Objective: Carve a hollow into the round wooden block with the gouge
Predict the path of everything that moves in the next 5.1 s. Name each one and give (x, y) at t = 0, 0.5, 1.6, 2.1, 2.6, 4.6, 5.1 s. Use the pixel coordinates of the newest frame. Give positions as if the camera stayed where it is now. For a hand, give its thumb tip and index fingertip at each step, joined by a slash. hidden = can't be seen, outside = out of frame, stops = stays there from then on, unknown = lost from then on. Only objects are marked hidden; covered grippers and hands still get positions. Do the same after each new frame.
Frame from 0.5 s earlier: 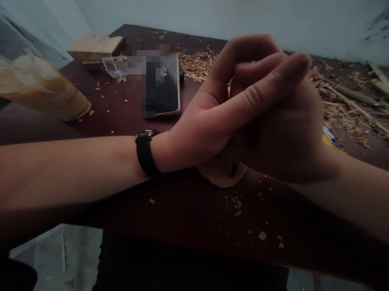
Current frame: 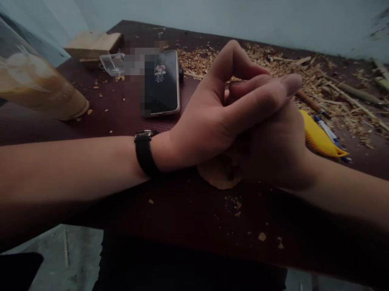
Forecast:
left hand: (294, 78)/(257, 90) (289, 85)/(249, 97) (282, 71)/(277, 67) (290, 74)/(254, 90) (290, 67)/(253, 92) (315, 39)/(260, 84) (292, 38)/(268, 70)

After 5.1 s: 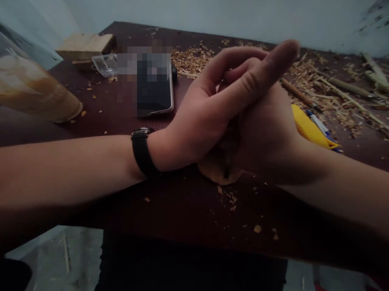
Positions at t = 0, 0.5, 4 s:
wood carving gouge: (228, 159) (228, 165) (223, 149)
left hand: (277, 33)/(257, 65) (287, 72)/(260, 96) (278, 45)/(244, 64)

